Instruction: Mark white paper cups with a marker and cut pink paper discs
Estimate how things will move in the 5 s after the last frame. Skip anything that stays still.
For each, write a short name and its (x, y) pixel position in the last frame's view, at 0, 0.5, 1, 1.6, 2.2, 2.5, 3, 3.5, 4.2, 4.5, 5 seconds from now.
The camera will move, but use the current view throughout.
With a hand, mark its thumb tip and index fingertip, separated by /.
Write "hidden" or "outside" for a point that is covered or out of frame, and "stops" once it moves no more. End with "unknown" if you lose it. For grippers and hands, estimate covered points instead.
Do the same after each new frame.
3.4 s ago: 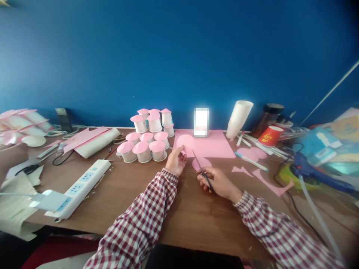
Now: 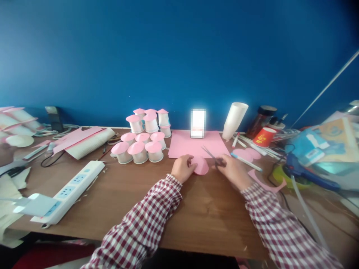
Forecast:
scissors: (215, 158) (217, 155) (251, 151) (198, 162) (208, 155) (222, 159) (222, 160) (222, 160) (222, 160) (222, 160) (219, 157)
pink paper disc: (199, 164) (206, 172) stops
pink paper disc: (252, 153) (252, 153) (252, 153) (252, 153) (252, 153) (252, 153) (253, 153) (253, 153) (247, 153) (246, 151) (217, 149)
left hand: (197, 164)/(195, 157) (196, 166)/(196, 166) (197, 164)/(197, 162) (200, 159)/(201, 162) (202, 160)/(201, 156) (203, 163)/(203, 162) (203, 164)/(204, 163) (204, 164)/(204, 163) (204, 165)/(204, 163) (204, 165)/(204, 163) (199, 156)/(204, 161)
right hand: (214, 166)/(216, 161) (216, 161)/(219, 155) (250, 154)/(253, 150) (205, 168)/(205, 165) (211, 162)/(210, 158) (222, 164)/(224, 163) (242, 152)/(241, 152) (244, 154)/(250, 152) (252, 155)/(253, 154) (256, 151)/(255, 151) (224, 156)/(219, 153)

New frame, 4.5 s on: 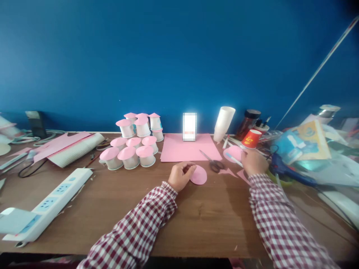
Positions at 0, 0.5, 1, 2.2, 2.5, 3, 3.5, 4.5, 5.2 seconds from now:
scissors: (212, 162) (210, 160) (208, 157) (202, 160) (198, 164) (194, 169) (194, 169) (193, 169) (212, 160)
pink paper disc: (234, 152) (206, 152) (188, 153) (177, 149) (174, 147) (179, 151) (181, 151) (180, 151) (197, 169)
left hand: (195, 167)/(195, 165) (190, 159)/(196, 164) (187, 158)/(183, 162) (177, 153)/(174, 155) (174, 151)/(172, 154) (179, 154)/(177, 157) (182, 155)/(179, 159) (182, 155)/(180, 160) (193, 167)/(192, 169)
right hand: (244, 152)/(243, 152) (214, 158)/(209, 155) (204, 164)/(203, 159) (200, 167)/(200, 157) (197, 171)/(194, 164) (195, 173)/(191, 171) (195, 173)/(191, 169) (195, 173)/(192, 170) (215, 165)/(217, 161)

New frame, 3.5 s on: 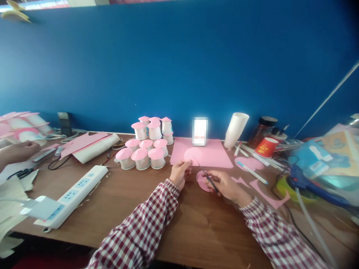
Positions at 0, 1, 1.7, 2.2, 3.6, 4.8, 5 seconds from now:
scissors: (206, 175) (207, 175) (225, 167) (225, 169) (220, 168) stops
pink paper disc: (192, 156) (192, 156) (209, 175) (212, 182) stops
pink paper disc: (251, 163) (251, 163) (251, 163) (251, 163) (247, 165) (205, 167) (206, 168)
left hand: (192, 159)/(189, 164) (193, 160)/(189, 164) (203, 173)/(202, 174) (205, 180)/(204, 171) (205, 180)/(207, 178) (199, 166)/(197, 169) (200, 167)/(197, 168)
right hand: (205, 179)/(201, 175) (205, 179)/(202, 176) (226, 173)/(228, 168) (224, 176)/(225, 171) (250, 163)/(249, 160) (211, 174)/(206, 174) (212, 172)/(207, 170)

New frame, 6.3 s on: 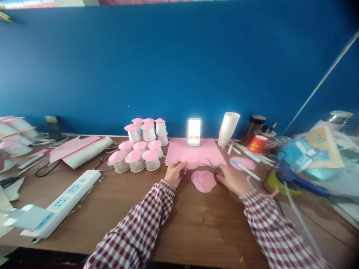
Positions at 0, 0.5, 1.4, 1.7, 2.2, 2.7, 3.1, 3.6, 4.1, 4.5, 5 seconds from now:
scissors: (214, 169) (214, 169) (219, 160) (207, 161) (206, 160) (206, 168) (202, 173) stops
pink paper disc: (191, 161) (190, 160) (189, 158) (186, 156) (183, 154) (182, 153) (185, 155) (188, 156) stops
left hand: (188, 161)/(184, 163) (187, 161)/(184, 164) (186, 160)/(184, 161) (183, 158)/(180, 159) (180, 157)/(178, 159) (179, 156)/(177, 157) (182, 158)/(181, 160) (186, 160)/(184, 162) stops
right hand: (218, 174)/(217, 169) (223, 170)/(224, 170) (223, 157)/(215, 157) (212, 166)/(205, 165) (214, 163)/(205, 163) (205, 174)/(201, 168) (202, 179)/(197, 174) (202, 178)/(197, 175) (201, 178)/(197, 175) (202, 178)/(197, 175) (201, 178)/(198, 177)

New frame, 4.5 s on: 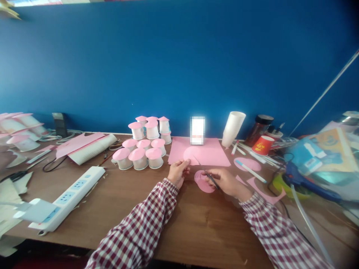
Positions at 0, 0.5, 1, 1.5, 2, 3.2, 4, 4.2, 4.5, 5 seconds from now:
scissors: (206, 173) (207, 173) (217, 166) (218, 166) (216, 168) (216, 169) (215, 168) (216, 168) (220, 164) (219, 149)
pink paper disc: (192, 155) (192, 156) (192, 157) (208, 178) (209, 181) stops
pink paper disc: (243, 164) (243, 164) (243, 164) (243, 164) (243, 164) (241, 158) (191, 154) (193, 155) (192, 155) (187, 145)
left hand: (191, 159)/(188, 162) (191, 159)/(188, 162) (190, 159)/(187, 162) (202, 176)/(201, 169) (201, 177)/(203, 176) (202, 174)/(203, 174) (192, 160)/(188, 163) (192, 161)/(188, 163) (192, 160)/(188, 163) (189, 149)/(187, 152)
right hand: (205, 178)/(201, 175) (205, 177)/(202, 177) (217, 173)/(222, 173) (221, 173)/(222, 170) (218, 175)/(217, 172) (246, 155)/(245, 155) (217, 170)/(222, 170) (221, 173)/(222, 170) (225, 169)/(221, 163) (212, 156)/(213, 150)

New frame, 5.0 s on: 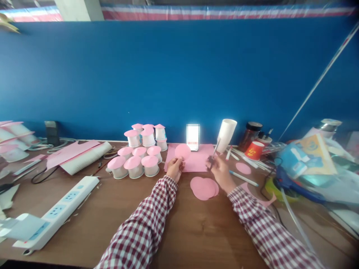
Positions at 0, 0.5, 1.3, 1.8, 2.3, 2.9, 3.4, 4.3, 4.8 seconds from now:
scissors: (213, 155) (201, 167) (198, 170) (198, 170) (198, 171) (198, 171) (211, 165) (212, 168) (213, 167)
pink paper disc: (183, 152) (180, 150) (187, 155) (189, 156) (189, 157) (188, 157) (184, 154) (208, 187) hidden
left hand: (185, 156)/(182, 159) (181, 155)/(179, 157) (187, 157)/(185, 160) (189, 158)/(187, 162) (189, 158)/(187, 162) (188, 158)/(186, 161) (184, 157)/(182, 160) (199, 176)/(200, 175) unknown
right hand: (207, 163)/(208, 156) (199, 174)/(197, 166) (195, 176)/(193, 174) (195, 176)/(194, 174) (195, 176)/(194, 174) (195, 176)/(194, 174) (209, 172)/(213, 168) (215, 167)/(215, 168) (213, 196)/(188, 196)

